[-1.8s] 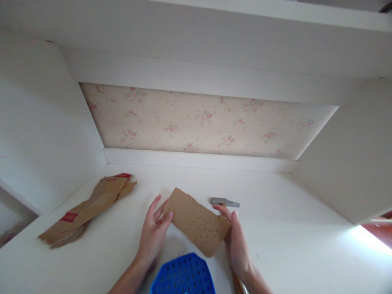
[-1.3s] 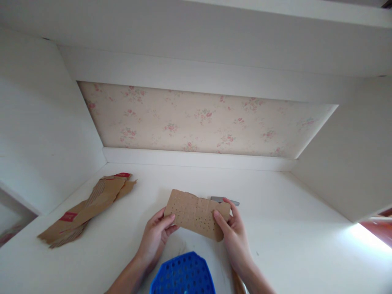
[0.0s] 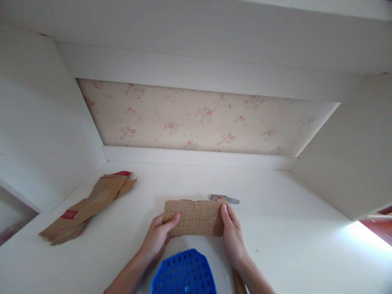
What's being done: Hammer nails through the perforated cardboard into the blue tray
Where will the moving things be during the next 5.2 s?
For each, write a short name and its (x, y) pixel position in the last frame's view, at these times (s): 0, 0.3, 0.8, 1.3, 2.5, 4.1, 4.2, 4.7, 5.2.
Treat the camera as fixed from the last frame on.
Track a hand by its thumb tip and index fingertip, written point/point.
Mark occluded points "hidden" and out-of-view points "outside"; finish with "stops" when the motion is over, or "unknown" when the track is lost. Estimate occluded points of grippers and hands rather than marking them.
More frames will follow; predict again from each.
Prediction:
perforated cardboard piece: (195, 218) (194, 220) (194, 218) (192, 219) (172, 284) (172, 292) (171, 292) (179, 284) (179, 283)
left hand: (181, 214)/(183, 210) (180, 210)/(183, 211) (177, 209)/(182, 210) (176, 207)/(183, 209) unknown
right hand: (223, 203)/(216, 198) (221, 205)/(214, 205) (218, 205)/(213, 210) (218, 202)/(213, 209) (205, 237)/(197, 242) (207, 252)/(203, 253) (207, 252)/(205, 253) (212, 249)/(206, 253) (219, 213)/(214, 221)

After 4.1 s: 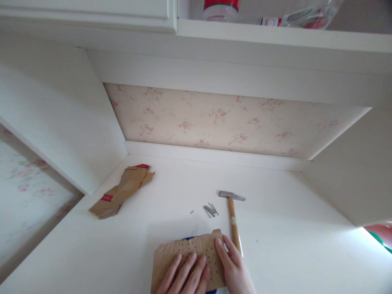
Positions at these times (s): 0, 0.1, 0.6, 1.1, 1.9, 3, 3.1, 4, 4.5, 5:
perforated cardboard piece: (189, 261) (188, 261) (194, 257) (195, 257) (197, 254) (196, 256) (196, 255) (191, 255) stops
left hand: (204, 278)/(209, 268) (203, 279)/(208, 268) (213, 289)/(211, 266) (212, 285)/(212, 265) (214, 282)/(215, 264) (213, 288)/(211, 261) (212, 287)/(211, 261) (211, 286)/(210, 259) (211, 289)/(210, 261) (204, 278)/(209, 256)
right hand: (215, 238)/(211, 237) (216, 238)/(212, 238) (220, 236)/(213, 238) (227, 209)/(222, 214) (212, 210)/(212, 208) (234, 233)/(224, 231) (232, 235)/(224, 230) (206, 230)/(202, 239) (206, 232)/(202, 244) (205, 232)/(200, 243)

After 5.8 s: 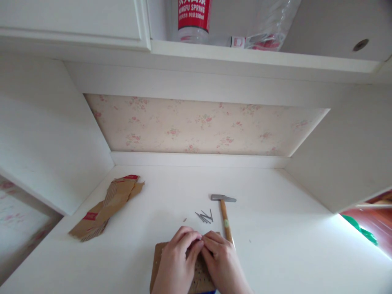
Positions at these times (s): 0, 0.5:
right hand: (200, 243)/(193, 253) (230, 238)/(234, 223)

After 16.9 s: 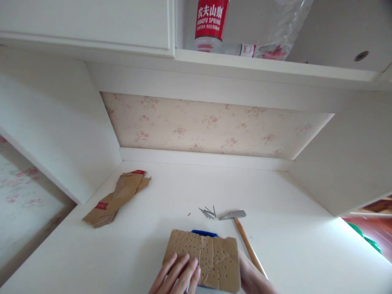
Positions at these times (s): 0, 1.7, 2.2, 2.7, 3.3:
small metal nail: hidden (195, 262) (207, 251) (218, 241) hidden
left hand: (193, 269)/(200, 268) (189, 271)/(210, 263) (216, 264)/(222, 273) (225, 266)/(223, 248) (216, 262)/(217, 243)
right hand: (220, 235)/(213, 253) (239, 245)/(236, 234) (222, 260)/(214, 261) (223, 239)/(217, 238) (219, 247)/(212, 240)

